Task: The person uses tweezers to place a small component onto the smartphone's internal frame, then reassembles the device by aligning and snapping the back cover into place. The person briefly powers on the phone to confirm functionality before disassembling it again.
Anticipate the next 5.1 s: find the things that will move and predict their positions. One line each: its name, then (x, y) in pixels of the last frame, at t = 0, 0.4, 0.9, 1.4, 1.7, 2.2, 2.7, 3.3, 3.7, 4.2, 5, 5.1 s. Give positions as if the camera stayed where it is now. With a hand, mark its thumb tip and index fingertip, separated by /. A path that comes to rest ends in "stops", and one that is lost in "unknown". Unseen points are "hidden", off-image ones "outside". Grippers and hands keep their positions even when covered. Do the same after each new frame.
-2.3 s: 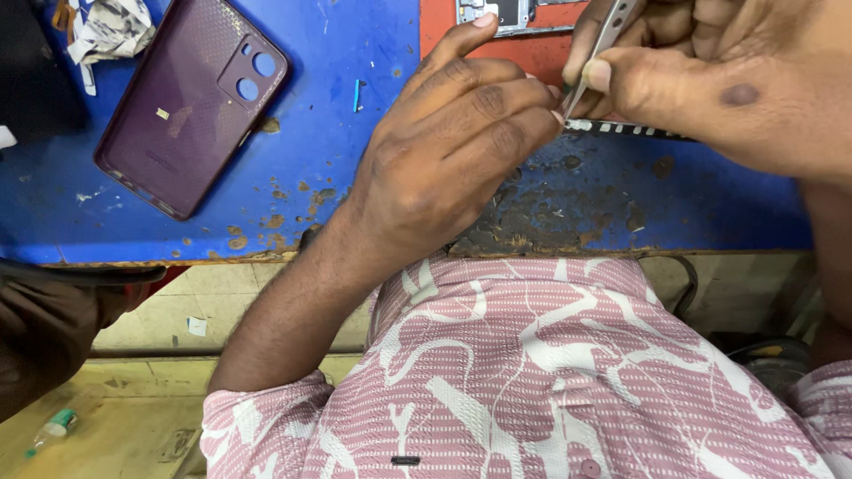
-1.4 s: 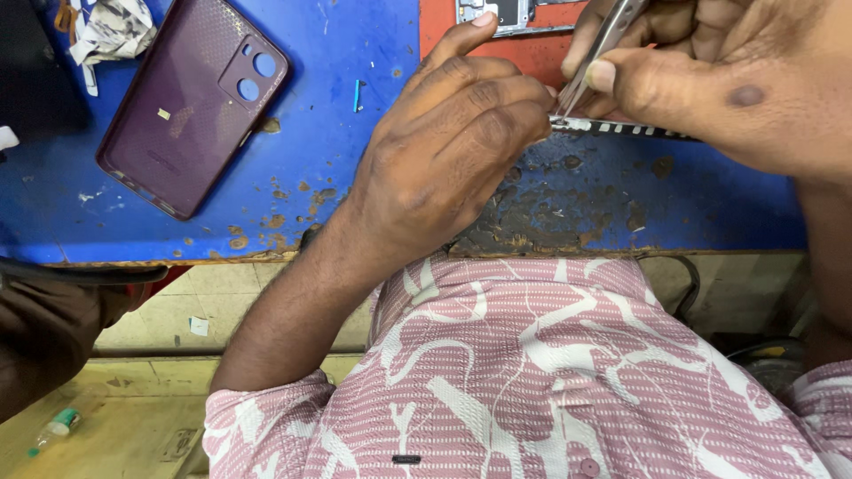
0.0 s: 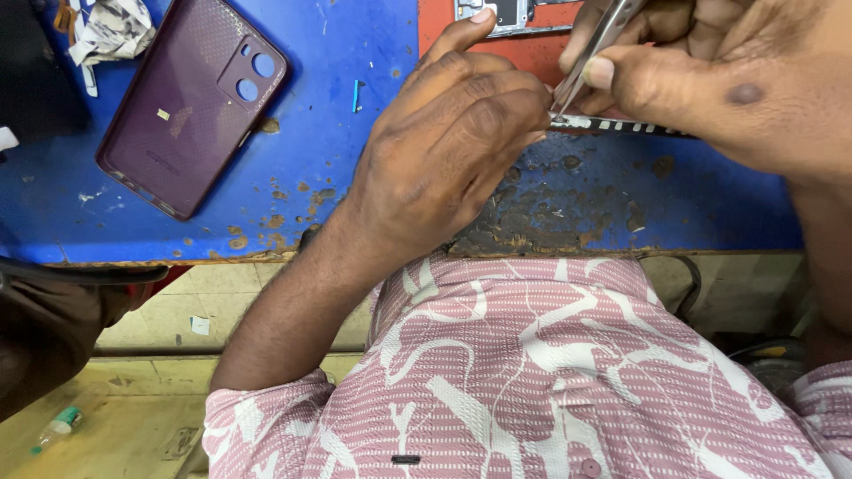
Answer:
metal tweezers: (618, 16) (616, 16) (618, 15) (621, 11) (790, 24) (670, 183) (663, 196) (659, 196) (687, 178) outside (808, 137) (794, 153)
opened smartphone with exposed battery: (586, 120) (585, 122) (586, 121) (587, 119) (585, 117) (567, 121) (562, 122) (565, 121) (570, 119) (581, 126) (574, 133) (574, 134)
left hand: (545, 127)/(541, 107) (542, 130)/(538, 115) (545, 128)/(540, 117) (544, 130)/(540, 115) (546, 133)/(544, 114) (543, 136)/(538, 102) (545, 141)/(541, 105) (543, 140)/(541, 100) (541, 140)/(539, 100) (538, 154)/(543, 141) (531, 176)/(540, 166) (531, 176)/(540, 166)
right hand: (608, 47)/(698, 101) (607, 58)/(683, 85) (604, 50)/(635, 80) (629, 35)/(652, 58) (804, 58)/(758, 33) (609, 140)/(581, 112) (606, 144)/(575, 124) (605, 153)/(566, 120) (620, 148)/(598, 116) (825, 84)/(827, 67) (728, 144)/(770, 128) (707, 143)/(741, 140)

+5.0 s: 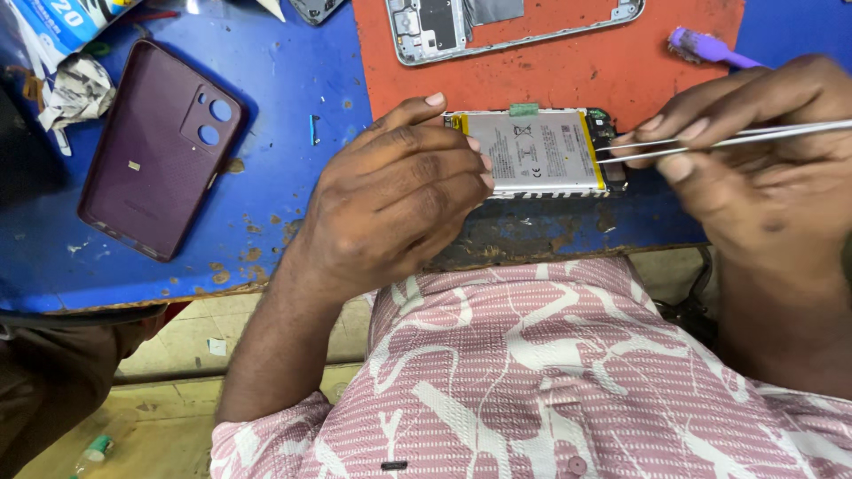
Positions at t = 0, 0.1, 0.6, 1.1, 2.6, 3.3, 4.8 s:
metal tweezers: (745, 136) (738, 151) (688, 73) (675, 63) (670, 65) (747, 65) (648, 186)
left hand: (480, 195)/(484, 187) (480, 195)/(484, 187) (486, 195)/(490, 189) (490, 196)/(491, 188) (491, 197)/(496, 188) (498, 183)/(489, 172) (484, 169)/(477, 137)
right hand: (671, 147)/(709, 129) (655, 146)/(686, 142) (647, 98)/(656, 87) (635, 98)/(649, 65) (634, 100)/(644, 67) (704, 83)/(726, 79) (587, 164)/(629, 156)

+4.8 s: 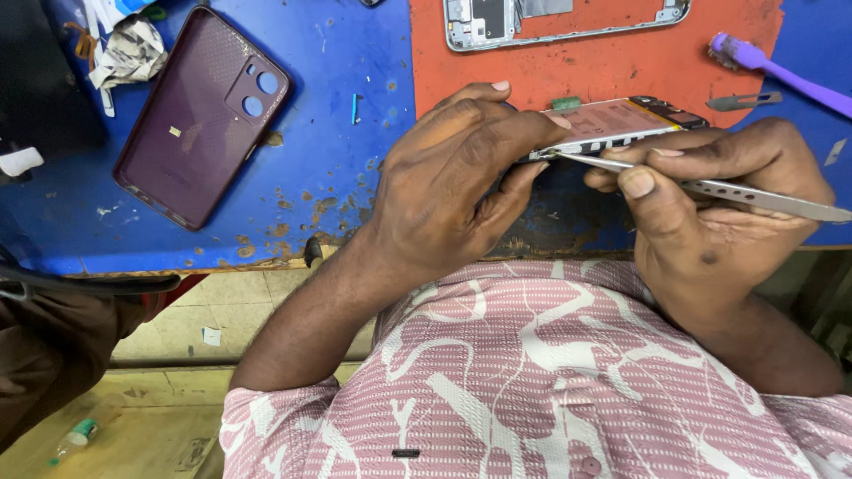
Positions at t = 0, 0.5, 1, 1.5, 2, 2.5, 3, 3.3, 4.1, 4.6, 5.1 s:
metal tweezers: (703, 188) (707, 189) (708, 190) (708, 191) (800, 172) (820, 162) (616, 245) (607, 229) (699, 211) (699, 179) (705, 179)
opened smartphone with exposed battery: (583, 132) (585, 130) (585, 132) (585, 134) (570, 126) (567, 132) (558, 138) (548, 136) (519, 91) (504, 118) (520, 118)
left hand: (542, 160)/(553, 123) (543, 164)/(555, 136) (539, 171)/(549, 157) (553, 173)/(550, 163) (532, 159)/(536, 151) (532, 165)/(522, 131) (528, 169)/(521, 134) (521, 155)/(511, 114) (540, 198)/(421, 38) (565, 203)/(463, 38) (573, 206)/(471, 41)
right hand: (642, 163)/(684, 158) (639, 162)/(682, 162) (638, 164)/(685, 166) (640, 164)/(687, 163) (729, 166)/(743, 161) (745, 189)/(735, 181) (566, 172)/(538, 157) (567, 168)/(554, 151) (566, 160)/(602, 157) (580, 174)/(582, 165) (595, 180)/(600, 175)

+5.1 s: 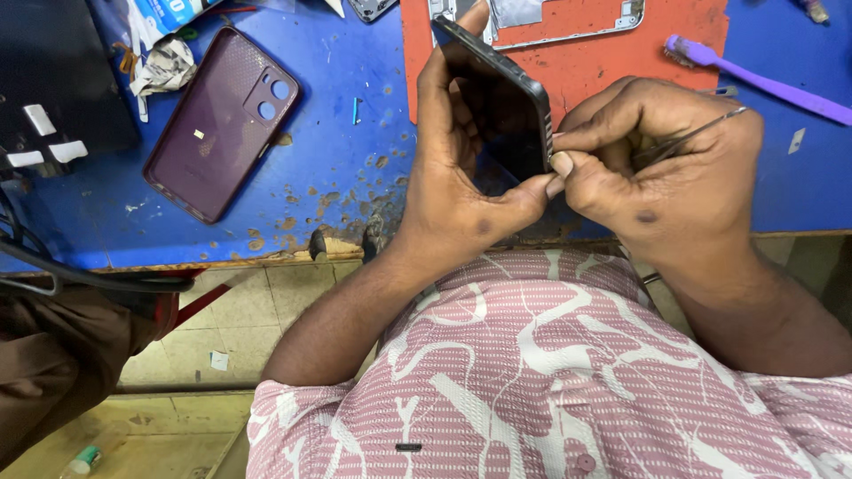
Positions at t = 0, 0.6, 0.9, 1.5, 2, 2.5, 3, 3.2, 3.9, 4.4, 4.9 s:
metal tweezers: (668, 146) (664, 146) (669, 144) (679, 161) (656, 202) (674, 149) (649, 144) (647, 145) (653, 148) stops
opened smartphone with exposed battery: (502, 106) (501, 110) (504, 107) (483, 96) (489, 136) (491, 153) (495, 155) (493, 155) (491, 161) stops
left hand: (555, 184)/(454, 38) (554, 182)/(460, 36) (555, 181)/(457, 37) (547, 166)/(449, 35) (480, 146)/(441, 44) (500, 163)/(451, 91) (510, 169)/(464, 108) (512, 170)/(467, 109) stops
right hand: (572, 156)/(575, 150) (566, 159)/(573, 153) (561, 150)/(571, 147) (558, 164)/(559, 128) (554, 179)/(577, 159) (565, 172)/(560, 158) (555, 179)/(559, 170) stops

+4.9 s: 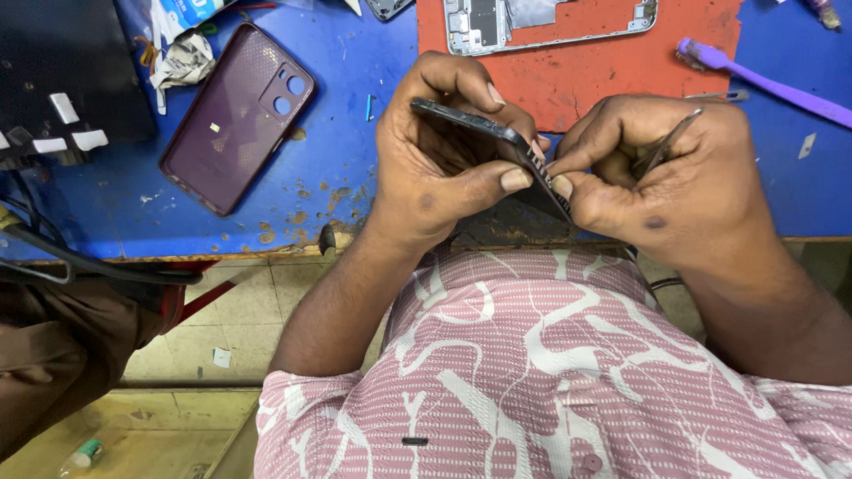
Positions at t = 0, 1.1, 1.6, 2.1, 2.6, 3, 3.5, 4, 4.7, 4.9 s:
metal tweezers: (660, 150) (652, 203) (607, 198) (593, 198) (786, 55) (784, 64) (763, 49) stops
opened smartphone with exposed battery: (501, 160) (532, 130) (550, 109) (535, 108) (524, 123) stops
silver-blue phone housing frame: (549, 9) (549, 9) (549, 9) (549, 9) (543, 0) (555, 0) (597, 31) (566, 95) (544, 104) (553, 103)
left hand: (522, 172)/(479, 112) (497, 142)/(445, 49) (420, 124)/(395, 61) unknown
right hand: (564, 182)/(566, 176) (567, 156)/(590, 140) (579, 134)/(584, 124) (567, 158)/(558, 130) (747, 82)/(762, 65) (772, 83)/(779, 66) (683, 109)/outside (605, 162)/(633, 79) (554, 172)/(556, 138) (558, 168)/(545, 131)

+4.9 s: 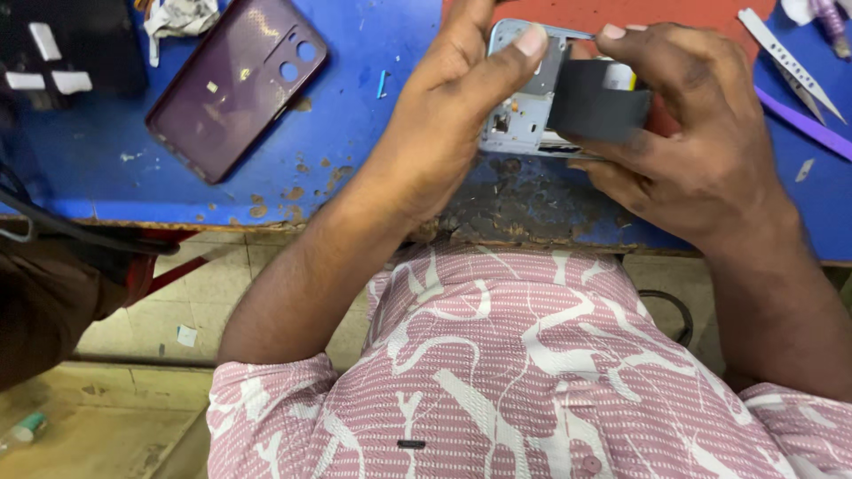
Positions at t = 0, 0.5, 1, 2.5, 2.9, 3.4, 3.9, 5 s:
silver-blue phone housing frame: (592, 96) (565, 95) (564, 88) (559, 84) (559, 86) (557, 84) (562, 82) (561, 95)
left hand: (521, 43)/outside (467, 183)/(486, 151) (462, 185)/(495, 131) (474, 191)/(509, 140) (486, 180)/(508, 137) (471, 192)/(497, 141) (471, 192)/(499, 142) (478, 199)/(509, 146)
right hand: (580, 165)/(577, 125) (559, 178)/(543, 135) (564, 176)/(545, 130) (556, 172)/(543, 130) (556, 170)/(543, 128) (557, 169)/(554, 129) (560, 171)/(560, 122) (563, 173)/(551, 139)

